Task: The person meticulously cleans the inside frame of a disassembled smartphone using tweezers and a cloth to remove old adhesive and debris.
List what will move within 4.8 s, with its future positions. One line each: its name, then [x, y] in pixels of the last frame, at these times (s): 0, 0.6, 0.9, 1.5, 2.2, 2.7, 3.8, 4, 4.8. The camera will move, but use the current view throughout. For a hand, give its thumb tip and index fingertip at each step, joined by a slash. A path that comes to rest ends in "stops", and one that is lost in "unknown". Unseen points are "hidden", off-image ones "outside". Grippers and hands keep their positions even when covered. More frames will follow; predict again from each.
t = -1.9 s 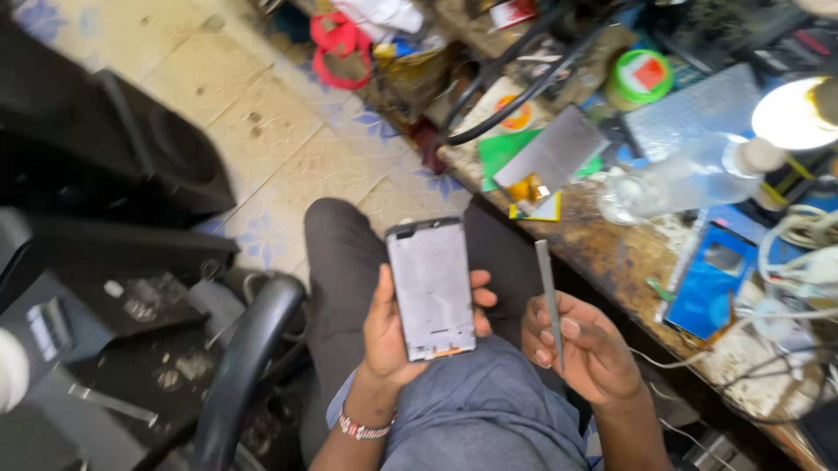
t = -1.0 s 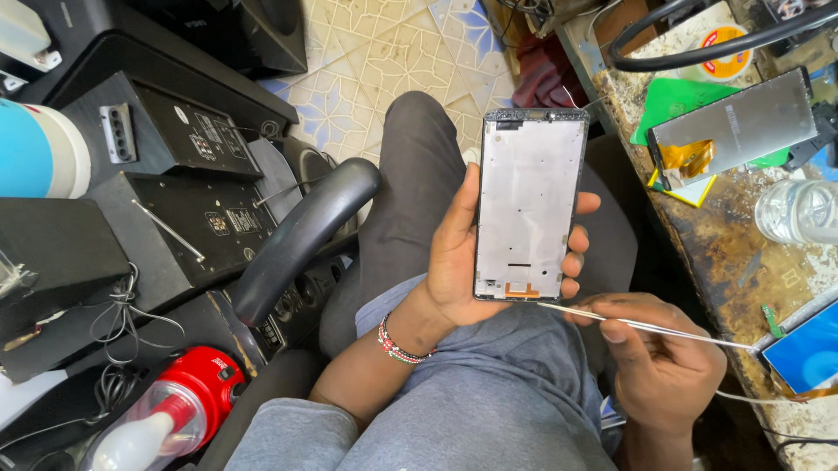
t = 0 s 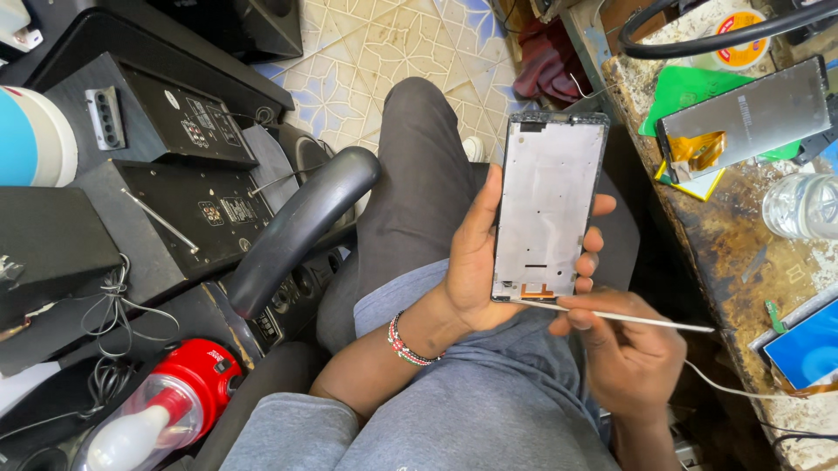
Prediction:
disassembled smartphone frame: [547, 209] [538, 203] [531, 200] [547, 204] [516, 194] [488, 207] [458, 176] [472, 169] [490, 138]
metal tweezers: [615, 317] [575, 333] [640, 349] [568, 307] [551, 308] [621, 325] [586, 289] [592, 291] [628, 305]
left hand: [494, 177]/[610, 211] [485, 175]/[609, 202] [475, 181]/[598, 195] [501, 188]/[587, 196] [501, 200]/[541, 177] [492, 153]/[491, 206] [461, 178]/[503, 171] [456, 172]/[528, 172] [418, 131]/[583, 126]
right hand: [577, 316]/[568, 306] [552, 331]/[535, 313] [618, 350]/[595, 317] [538, 294]/[541, 283] [536, 303]/[529, 291] [595, 312]/[611, 296] [554, 250]/[536, 245] unknown

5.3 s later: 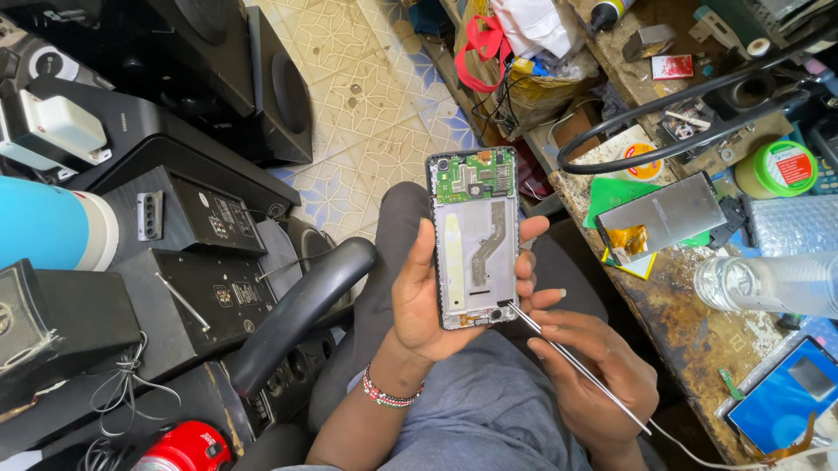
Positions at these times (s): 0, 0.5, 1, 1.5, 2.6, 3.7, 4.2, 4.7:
disassembled smartphone frame: [475, 237] [490, 241] [499, 243] [497, 260] [509, 264] [499, 257] [472, 248] [470, 252]
metal tweezers: [580, 369] [574, 373] [583, 359] [547, 340] [551, 336] [574, 342] [612, 341] [594, 318]
left hand: [425, 231]/[543, 231] [443, 236]/[547, 235] [456, 237]/[553, 233] [469, 250]/[535, 252] [473, 253]/[554, 256] [459, 247]/[553, 252] [427, 237]/[533, 244] [422, 241]/[529, 250]
right hand: [533, 347]/[548, 341] [533, 344]/[537, 342] [552, 348]/[541, 334] [518, 332]/[509, 318] [529, 332]/[537, 331] [546, 337]/[548, 331] [586, 324]/[574, 311] [568, 310]/[557, 314]

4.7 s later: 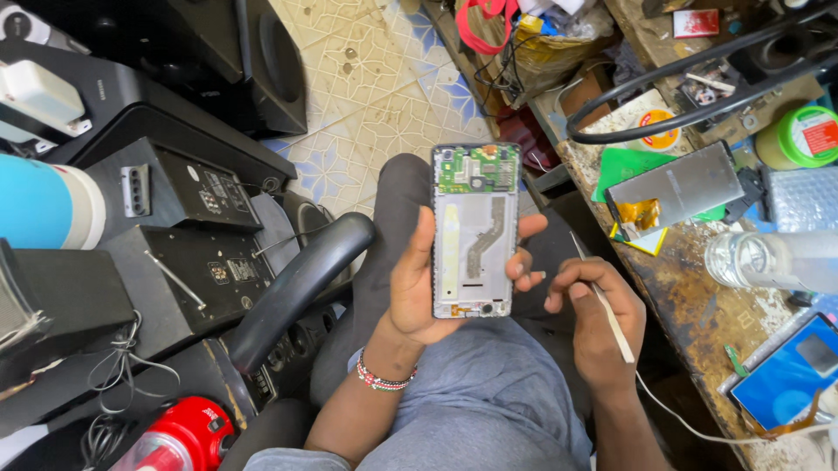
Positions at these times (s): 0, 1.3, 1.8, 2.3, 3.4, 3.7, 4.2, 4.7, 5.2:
disassembled smartphone frame: [474, 230] [493, 247] [489, 243] [488, 243] [501, 252] [503, 255] [503, 253] [525, 249] [506, 287]
metal tweezers: [602, 298] [653, 344] [561, 356] [561, 355] [585, 369] [588, 368] [586, 372] [574, 340] [586, 374]
left hand: [422, 219]/[537, 227] [440, 224]/[556, 247] [436, 226]/[552, 243] [435, 225]/[550, 242] [447, 237]/[566, 262] [448, 239]/[566, 266] [449, 240]/[565, 262] [508, 269]/[514, 234] [442, 235]/[563, 248]
right hand: [575, 289]/[563, 294] [632, 330]/[628, 301] [514, 346]/[521, 325] [512, 343]/[523, 322] [538, 366]/[557, 381] [535, 353]/[555, 358] [551, 368]/[545, 355] [550, 324]/[559, 294] [555, 343]/[536, 309]

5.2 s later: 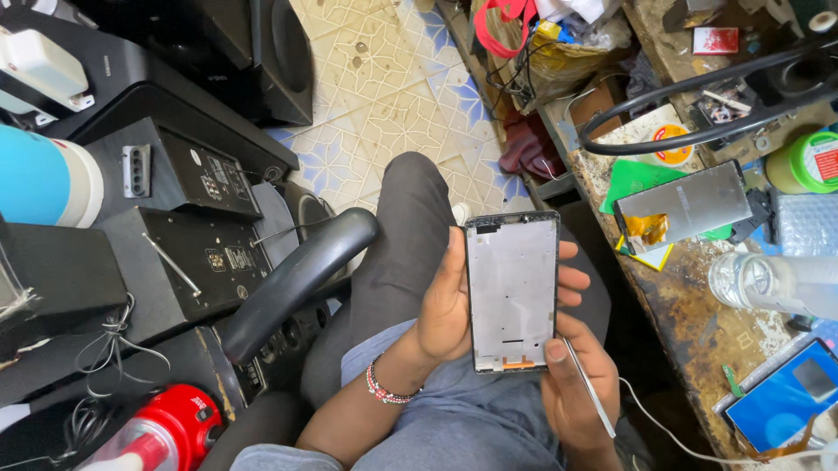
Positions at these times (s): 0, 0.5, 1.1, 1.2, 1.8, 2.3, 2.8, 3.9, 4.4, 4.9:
disassembled smartphone frame: [512, 292] [520, 334] [529, 369] [531, 369] [483, 281] [487, 277] [490, 277] [494, 269] [511, 273] [508, 275]
metal tweezers: [587, 383] [659, 375] [645, 397] [655, 402] [577, 398] [567, 407] [570, 405] [698, 317] [688, 289] [691, 286]
left hand: [451, 235]/[573, 256] [483, 263]/[588, 287] [498, 291]/[583, 361] [498, 289]/[588, 344] [424, 215]/[522, 212] [430, 209]/[531, 212] [439, 207]/[534, 222] [461, 226]/[531, 245] [490, 226]/[547, 243] [489, 232]/[540, 252]
right hand: [557, 351]/[538, 315] [687, 401]/[643, 318] [615, 372]/[608, 358] [630, 381]/[622, 358] [546, 364]/[522, 367] [532, 370]/[511, 374] [537, 368]/[512, 373] [663, 313]/[665, 336] [653, 325]/[690, 302] [680, 449]/[711, 445]

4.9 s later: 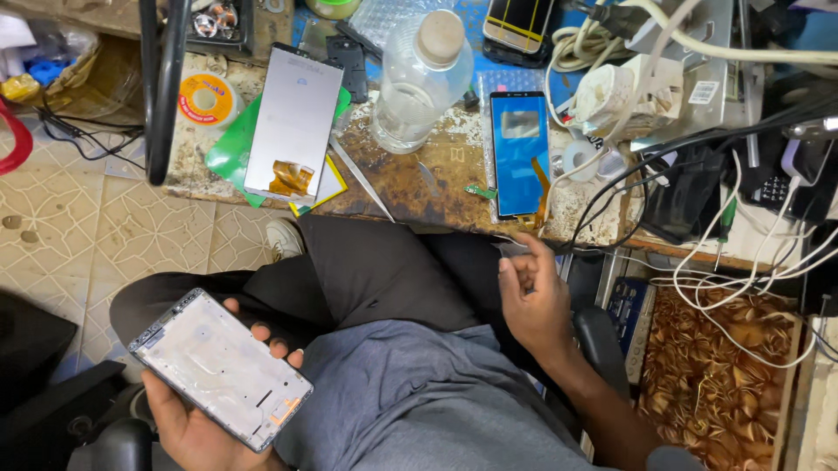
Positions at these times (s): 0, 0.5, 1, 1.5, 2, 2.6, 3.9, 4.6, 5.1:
disassembled smartphone frame: [220, 370] [239, 362] [269, 360] [277, 360] [272, 363] [281, 362] [305, 360] [273, 364] [257, 348]
left hand: [142, 381]/[227, 313] [158, 367]/[248, 306] [193, 359]/[282, 296] [207, 364]/[287, 299] [202, 368]/[282, 303] [216, 373]/[294, 307] [246, 371]/[318, 308] [201, 371]/[287, 307] [185, 351]/[270, 294]
right hand: [503, 272]/[518, 242] [548, 253]/[593, 214] [563, 228]/[559, 208] [562, 217]/[555, 213] [566, 216]/[560, 209] [570, 219]/[552, 201] [556, 223]/[532, 211] [557, 221]/[528, 207] [556, 220]/[532, 204]

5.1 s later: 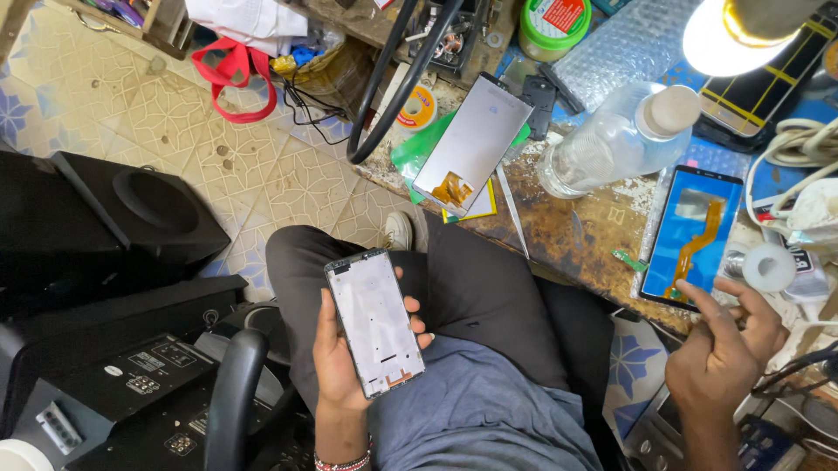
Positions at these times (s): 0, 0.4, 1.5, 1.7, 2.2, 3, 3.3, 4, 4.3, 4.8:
disassembled smartphone frame: [375, 322] [375, 261] [425, 152] [426, 151] [369, 186] [410, 167] [417, 159] [390, 168] [377, 172] [360, 192]
left hand: [325, 300]/[399, 280] [323, 243]/[417, 218] [376, 111]/[475, 133] [375, 112]/[474, 131] [315, 155]/[420, 156] [364, 134]/[462, 147] [369, 120]/[468, 140] [336, 127]/[444, 151] [323, 133]/[428, 154] [320, 172]/[406, 169]
right hand: [710, 321]/[685, 292] [708, 317]/[684, 291] [705, 321]/[675, 288] [703, 318]/[676, 285] [700, 318]/[677, 287] [722, 321]/[713, 286] [722, 322]/[709, 288] [713, 318]/[708, 288] [710, 315]/[710, 288] [722, 315]/[716, 285]

